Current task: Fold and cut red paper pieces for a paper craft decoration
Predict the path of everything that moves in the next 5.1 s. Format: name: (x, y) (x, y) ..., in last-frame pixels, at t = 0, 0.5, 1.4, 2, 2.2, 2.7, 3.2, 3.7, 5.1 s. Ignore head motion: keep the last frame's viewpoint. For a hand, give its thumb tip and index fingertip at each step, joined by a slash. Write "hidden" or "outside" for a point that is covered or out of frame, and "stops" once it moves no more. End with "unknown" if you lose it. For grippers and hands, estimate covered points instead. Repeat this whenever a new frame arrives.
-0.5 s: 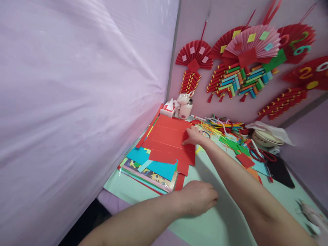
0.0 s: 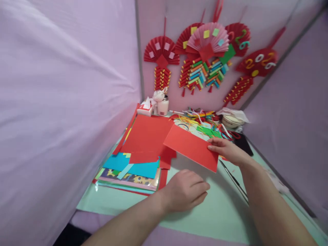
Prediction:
red paper sheet: (191, 147) (218, 178) (208, 184) (206, 174) (205, 171) stops
left hand: (204, 192)/(207, 187) (190, 175)/(201, 171) (184, 189)/(191, 180) (187, 171)/(181, 161) (186, 167)/(176, 155) (185, 165)/(175, 152) (184, 167)/(175, 156) (183, 168)/(175, 157) (190, 168)/(187, 158)
right hand: (207, 146)/(205, 146) (230, 173)/(224, 172) (235, 197)/(226, 187) (228, 180)/(226, 181) (227, 177)/(226, 178) (225, 175)/(230, 183) (224, 176)/(228, 185) (223, 176)/(230, 188) (222, 175)/(230, 187)

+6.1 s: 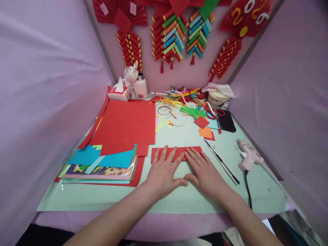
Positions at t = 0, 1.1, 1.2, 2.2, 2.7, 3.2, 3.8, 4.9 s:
red paper sheet: (176, 153) (177, 152) (177, 152) (183, 155) (179, 156) (181, 156) (181, 152) (181, 152)
right hand: (186, 175)/(184, 153) (190, 163)/(185, 151) (192, 159)/(186, 152) (200, 166)/(194, 152) (199, 166)/(192, 158) (193, 167)/(187, 162) (196, 157)/(203, 165) (201, 158)/(208, 167)

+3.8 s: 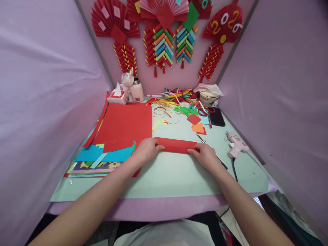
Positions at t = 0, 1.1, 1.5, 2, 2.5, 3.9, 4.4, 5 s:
left hand: (163, 146)/(158, 151) (163, 148)/(154, 147) (163, 148)/(155, 147) (169, 154)/(168, 143) (180, 174)/(176, 149) (176, 177)/(176, 149) (178, 179)/(176, 152) (179, 187)/(177, 161)
right hand: (189, 148)/(195, 156) (193, 150)/(200, 158) (194, 152)/(200, 158) (194, 152)/(200, 150) (179, 163)/(178, 149) (177, 172)/(178, 151) (184, 172)/(183, 154) (184, 167)/(176, 157)

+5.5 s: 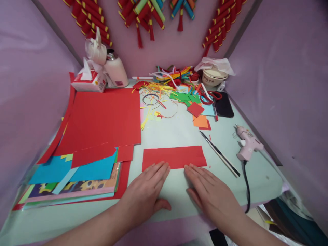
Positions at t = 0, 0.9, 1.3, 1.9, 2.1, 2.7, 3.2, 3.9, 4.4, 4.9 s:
red paper sheet: (174, 157) (174, 158) (174, 158) (174, 161) (174, 162) (175, 165) (174, 157) (174, 160) stops
left hand: (171, 205)/(171, 170) (158, 197)/(151, 172) (152, 195)/(150, 172) (152, 196)/(147, 174) (153, 192)/(147, 176) (150, 187)/(152, 173) (169, 179)/(174, 172) (159, 179)/(163, 176) (143, 183)/(150, 175) (141, 189)/(147, 174)
right hand: (191, 186)/(184, 171) (205, 184)/(201, 168) (205, 184)/(201, 168) (207, 185)/(202, 171) (208, 185)/(203, 172) (208, 184)/(206, 170) (187, 179)/(175, 172) (195, 178)/(186, 174) (212, 177)/(201, 173) (219, 180)/(206, 171)

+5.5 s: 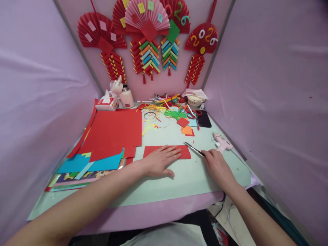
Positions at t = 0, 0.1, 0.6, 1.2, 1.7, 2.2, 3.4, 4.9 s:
slim metal craft knife: (198, 152) (199, 154) (203, 164) (199, 166) (194, 167) (194, 164) (181, 166) (173, 167)
left hand: (175, 177)/(183, 155) (174, 179)/(183, 155) (173, 181)/(183, 157) (173, 182)/(183, 157) (173, 182)/(182, 157) (180, 182)/(185, 155) unknown
right hand: (205, 157)/(201, 152) (207, 160)/(202, 154) (211, 170)/(202, 162) (216, 175)/(200, 166) (209, 174)/(195, 166) (207, 172)/(194, 163) (196, 173)/(184, 165) (189, 172)/(176, 166)

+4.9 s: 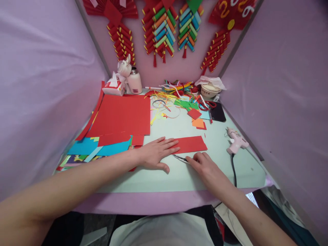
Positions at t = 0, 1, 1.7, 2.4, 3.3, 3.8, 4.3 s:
red paper sheet: (181, 145) hidden (182, 144) (183, 143) (176, 141) (176, 141) (177, 138)
red paper strip: hidden hidden hidden hidden (169, 115) (94, 111) (89, 121)
slim metal craft knife: (186, 161) (176, 162) (222, 162) (215, 164) (215, 164) hidden hidden
right hand: (200, 167)/(186, 159) (185, 166)/(176, 162) (221, 166)/(212, 159) (200, 144)/(197, 139) (200, 124)/(201, 118) (198, 124)/(197, 120) (194, 133)/(199, 132)

